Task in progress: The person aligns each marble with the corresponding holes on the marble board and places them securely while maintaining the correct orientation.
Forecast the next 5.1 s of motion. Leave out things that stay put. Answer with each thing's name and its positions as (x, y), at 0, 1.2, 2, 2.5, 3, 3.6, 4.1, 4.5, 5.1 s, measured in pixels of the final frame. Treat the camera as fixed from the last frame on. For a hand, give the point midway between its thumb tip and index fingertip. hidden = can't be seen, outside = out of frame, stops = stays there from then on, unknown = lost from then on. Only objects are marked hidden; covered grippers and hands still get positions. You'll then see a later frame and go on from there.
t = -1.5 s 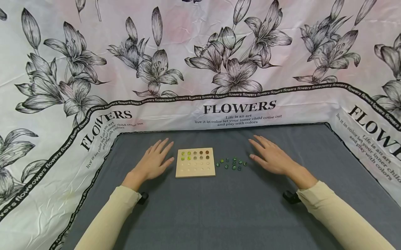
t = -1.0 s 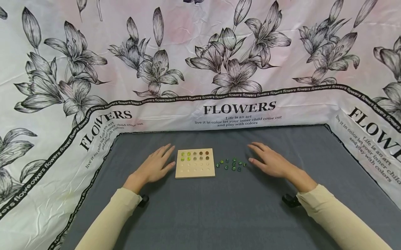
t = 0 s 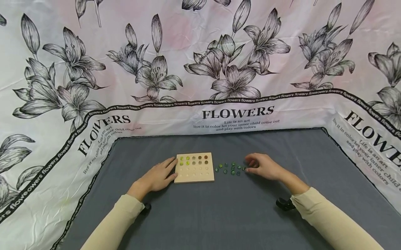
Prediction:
green glass marble: (244, 169) (236, 166) (219, 167) (211, 166) (202, 166) (188, 169) (183, 168) stops
right hand: (247, 164) (238, 165) (221, 167) (213, 167) (204, 167) (190, 169) (185, 169) stops

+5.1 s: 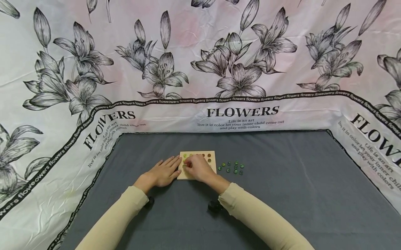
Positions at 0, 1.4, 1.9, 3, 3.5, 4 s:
right hand: (187, 165) (227, 162) (227, 163) (226, 163) (226, 162) (221, 164)

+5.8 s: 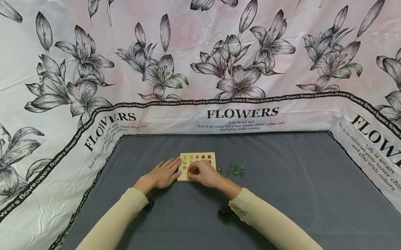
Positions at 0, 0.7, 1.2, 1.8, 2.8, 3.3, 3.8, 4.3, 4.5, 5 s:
right hand: (191, 174) (186, 173) (188, 173) (202, 177) (235, 174) (247, 168) stops

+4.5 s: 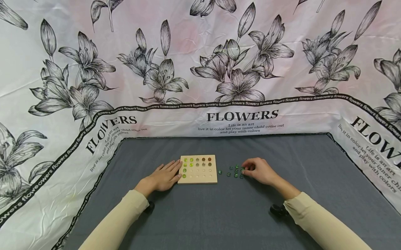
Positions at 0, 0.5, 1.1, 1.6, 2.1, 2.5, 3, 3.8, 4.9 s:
dark green glass marble: (242, 170) (243, 170) (242, 167) (234, 167) (225, 169) (219, 169) (210, 168) (197, 169) (191, 171)
right hand: (244, 169) (244, 169) (243, 167) (235, 168) (227, 169) (221, 169) (211, 169) (198, 170) (194, 170)

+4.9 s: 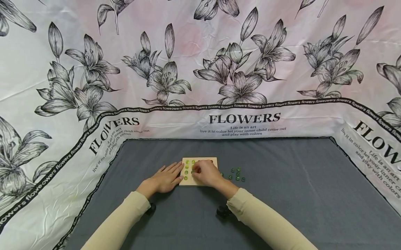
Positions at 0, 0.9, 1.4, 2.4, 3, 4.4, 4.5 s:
right hand: (195, 171) (214, 176) (230, 178) (244, 168) (241, 169) (240, 167) (238, 168)

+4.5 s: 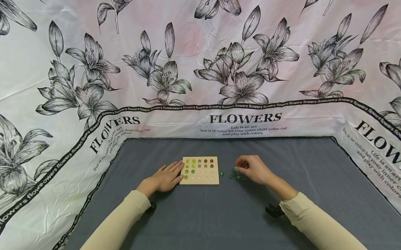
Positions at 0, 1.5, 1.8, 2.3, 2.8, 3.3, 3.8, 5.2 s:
green glass marble: (236, 167) (202, 175) (197, 176) (192, 176) stops
right hand: (238, 168) (204, 176) (199, 176) (194, 176) (197, 177) (213, 180) (232, 179) (238, 176)

